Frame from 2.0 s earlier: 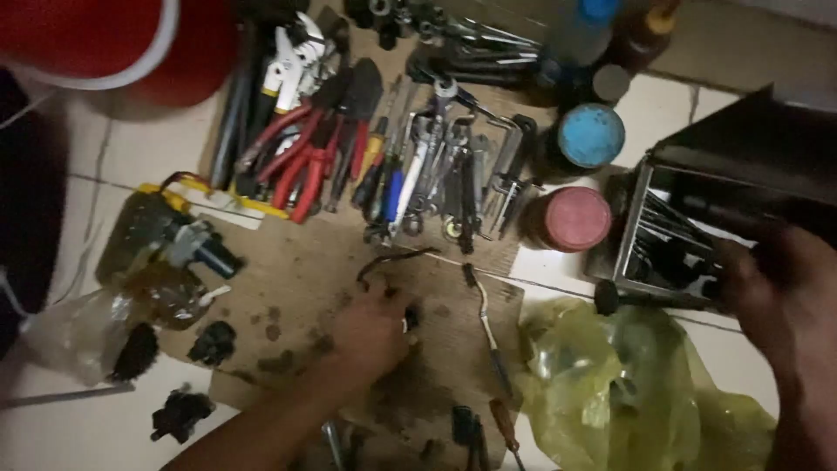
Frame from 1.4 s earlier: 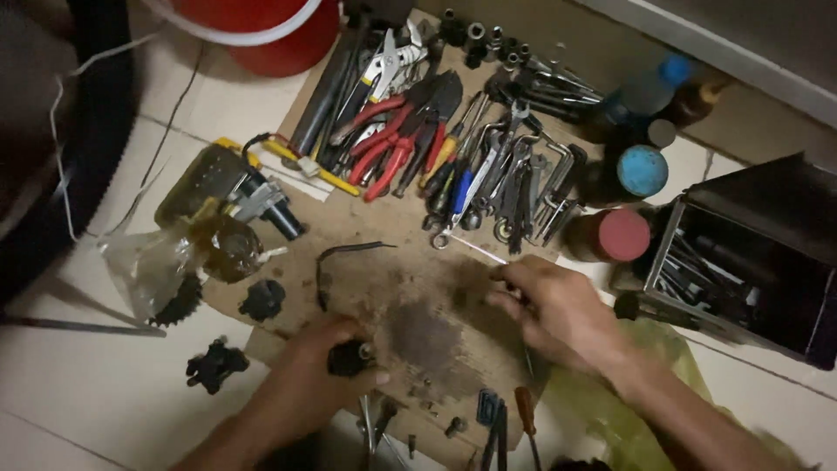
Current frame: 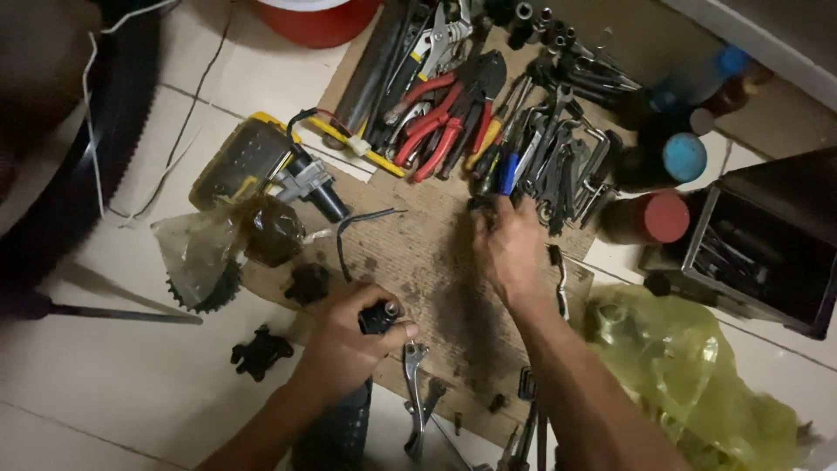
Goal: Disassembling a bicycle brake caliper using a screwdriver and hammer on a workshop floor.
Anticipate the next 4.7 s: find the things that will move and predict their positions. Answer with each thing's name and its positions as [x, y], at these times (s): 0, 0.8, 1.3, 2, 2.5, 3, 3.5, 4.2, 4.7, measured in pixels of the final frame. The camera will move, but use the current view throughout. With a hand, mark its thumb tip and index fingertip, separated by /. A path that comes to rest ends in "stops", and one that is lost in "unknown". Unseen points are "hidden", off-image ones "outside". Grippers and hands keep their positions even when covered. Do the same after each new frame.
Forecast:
black brake cylinder with wire: [377, 318] [367, 313] [385, 294] [461, 203] [471, 220] [488, 245] [489, 260] [475, 263] [488, 291]
long green-handled screwdriver: [504, 147] [503, 142] [505, 146] [507, 213] [556, 331] [572, 410] [578, 407] [594, 382] [639, 326]
left hand: [414, 328]/[401, 322] [402, 322]/[382, 318] [417, 307]/[402, 294] [488, 222]/[465, 201] [501, 235]/[497, 193] [519, 263]/[510, 231] [502, 261]/[508, 242] [487, 270]/[492, 240] [510, 309]/[503, 280]
right hand: [483, 215]/[493, 199] [461, 182]/[497, 189] [485, 191]/[483, 185] [499, 260]/[498, 261] [588, 436]/[561, 391] outside outside outside/[636, 443] [781, 373]/[774, 329]

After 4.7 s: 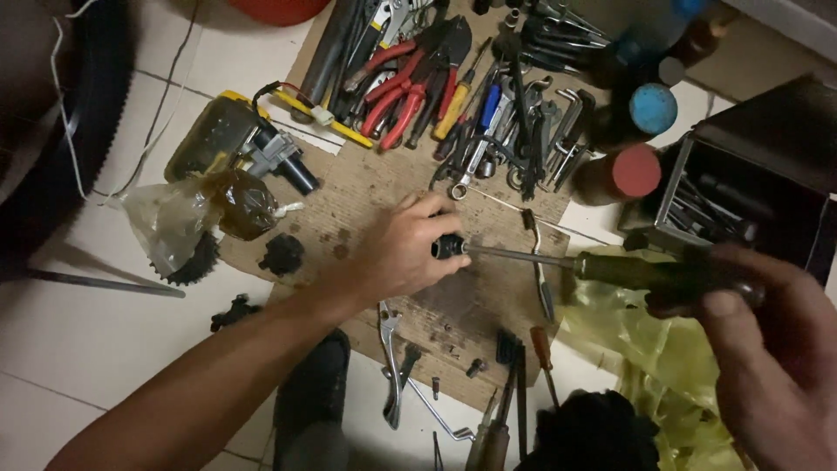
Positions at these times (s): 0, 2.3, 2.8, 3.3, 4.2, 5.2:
black brake cylinder with wire: [447, 246] [395, 216] [379, 275] [280, 268] [257, 248] [272, 242]
long green-handled screwdriver: [588, 267] [505, 155] [490, 176] [365, 182] [330, 170] [351, 158]
black-handled hammer: [348, 50] [348, 50] [348, 50] [348, 50] [348, 13] outside
left hand: [470, 263]/[462, 234] [433, 221]/[450, 208] [421, 266]/[423, 276] [312, 243]/[325, 255] [282, 224]/[277, 241] [301, 221]/[300, 236]

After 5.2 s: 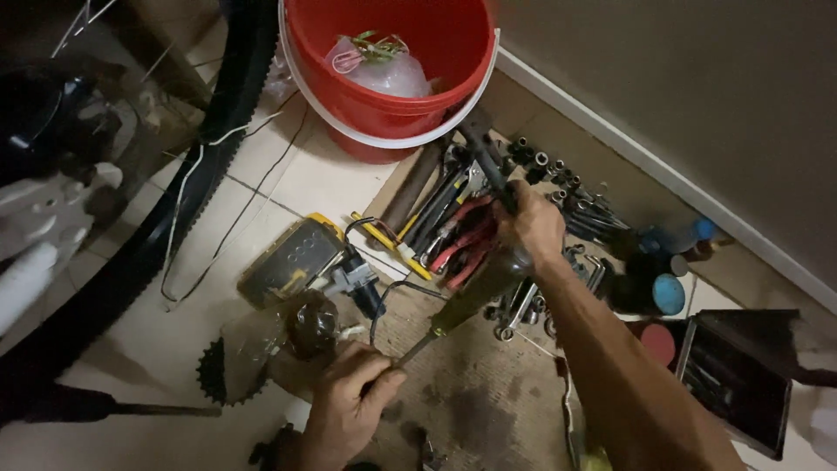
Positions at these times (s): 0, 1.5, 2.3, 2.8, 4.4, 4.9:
black brake cylinder with wire: [366, 389] [510, 407] [526, 418] [528, 422] [539, 445] [533, 443]
long green-handled screwdriver: [451, 317] [607, 389] [624, 413] [619, 412] [630, 447] [614, 449]
black-handled hammer: [490, 167] outside outside outside hidden hidden
left hand: [400, 372]/[391, 383] [550, 415]/[534, 396] [572, 442]/[553, 412] [568, 439]/[548, 425] [598, 455]/[571, 450] [573, 447]/[558, 441]
right hand: [504, 211]/[509, 192] outside outside outside unknown

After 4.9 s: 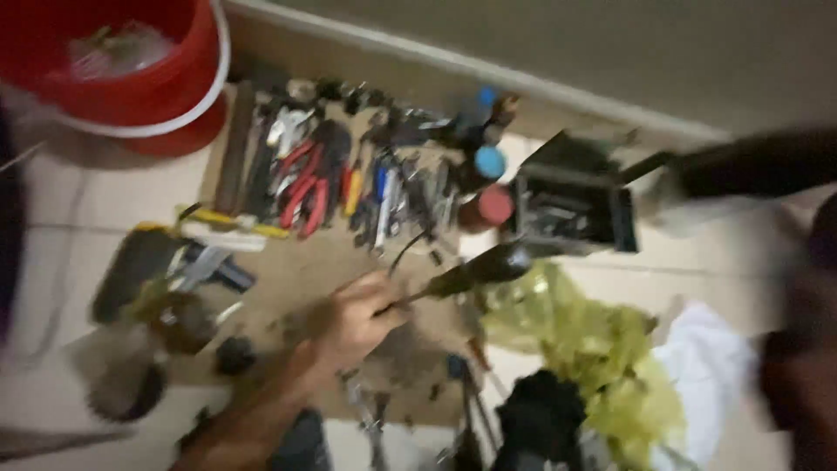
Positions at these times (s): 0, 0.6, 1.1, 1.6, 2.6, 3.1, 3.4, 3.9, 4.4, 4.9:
black brake cylinder with wire: [379, 313] [379, 296] [395, 239] [434, 233] [466, 313] [451, 291] [447, 289] [450, 301] [446, 322] [452, 311]
long green-handled screwdriver: [442, 287] [387, 138] [383, 122] [405, 150] [483, 166] [492, 164] [499, 164] [520, 170] [580, 190] [563, 215]
black-handled hammer: hidden [606, 281] [501, 349] [516, 367] stops
left hand: [409, 300]/[402, 302] [394, 215]/[403, 264] [399, 150]/[406, 180] [422, 168]/[437, 187] [503, 258]/[490, 251] [479, 295]/[462, 248] [475, 281]/[455, 245] [479, 297]/[466, 261] [474, 325]/[465, 301] [479, 318]/[477, 294]

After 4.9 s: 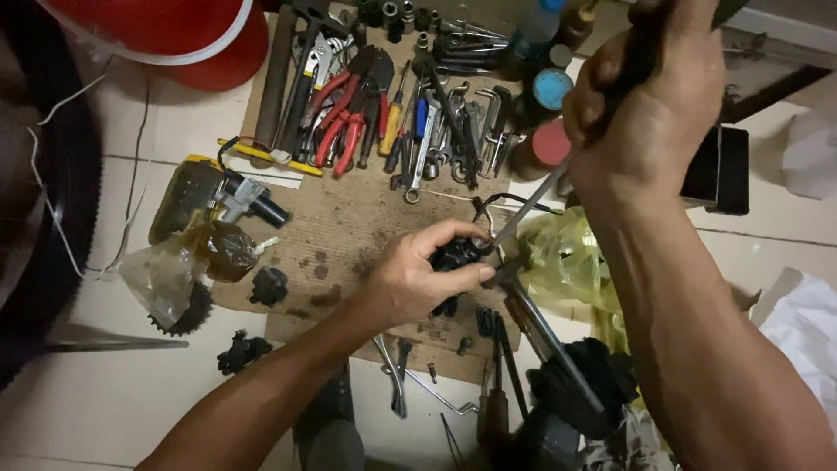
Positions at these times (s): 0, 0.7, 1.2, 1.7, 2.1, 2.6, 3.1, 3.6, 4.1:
black brake cylinder with wire: [456, 262] [455, 258] [441, 256] [439, 252] [426, 237] [417, 234] [394, 236] [399, 243] [416, 239]
long green-handled screwdriver: [595, 137] [550, 155] [533, 149] [522, 148] [489, 164] [463, 167] [443, 171] [453, 206] [461, 207]
black-handled hammer: [549, 338] [549, 338] [549, 338] [549, 338] [549, 338] [549, 338] [549, 338] [535, 318] outside
left hand: [487, 271]/[490, 245] [484, 265]/[494, 244] [476, 246]/[480, 235] [473, 245]/[472, 229] [465, 232]/[442, 223] [459, 226]/[447, 216] [426, 224]/[407, 239] [432, 234]/[410, 237] [446, 233]/[425, 234]
right hand: outside/[635, 26] [633, 37]/[579, 66] [592, 53]/[543, 63] [571, 70]/[533, 72] [492, 127]/[473, 125] [472, 128]/[458, 130] [518, 233]/[512, 208] [540, 345]/[540, 338] [833, 326]/outside

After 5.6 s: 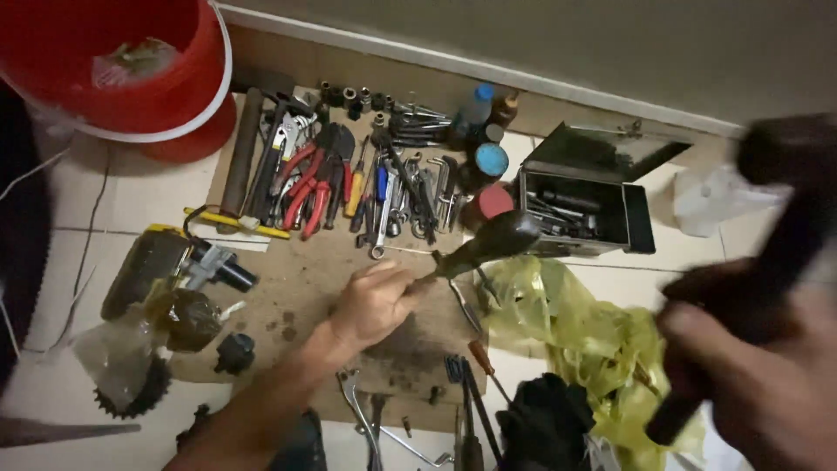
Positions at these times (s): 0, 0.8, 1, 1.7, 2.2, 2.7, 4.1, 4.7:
black brake cylinder with wire: [399, 296] [381, 339] [341, 352] [358, 296] [369, 300] [366, 297] [363, 296] [369, 303]
long green-handled screwdriver: [454, 266] [543, 288] [572, 262] [512, 292] [506, 291] [509, 286] [495, 335] [485, 337]
black-handled hammer: [772, 268] [626, 328] [645, 322] [565, 348] [564, 339] [564, 333] [547, 347] [517, 357]
left hand: [434, 294]/[414, 294] [409, 346]/[390, 342] [378, 300]/[359, 295] [333, 258]/[348, 268] [342, 259]/[354, 270] [344, 284]/[350, 276] [387, 297]/[367, 275] [381, 307]/[372, 284]
right hand: [666, 318]/[661, 286] [644, 260]/[641, 253] [677, 253]/[670, 244] [595, 264]/[593, 280] [582, 267]/[591, 284] [582, 268]/[590, 283] [522, 355]/[529, 354] [523, 384]/[527, 356]

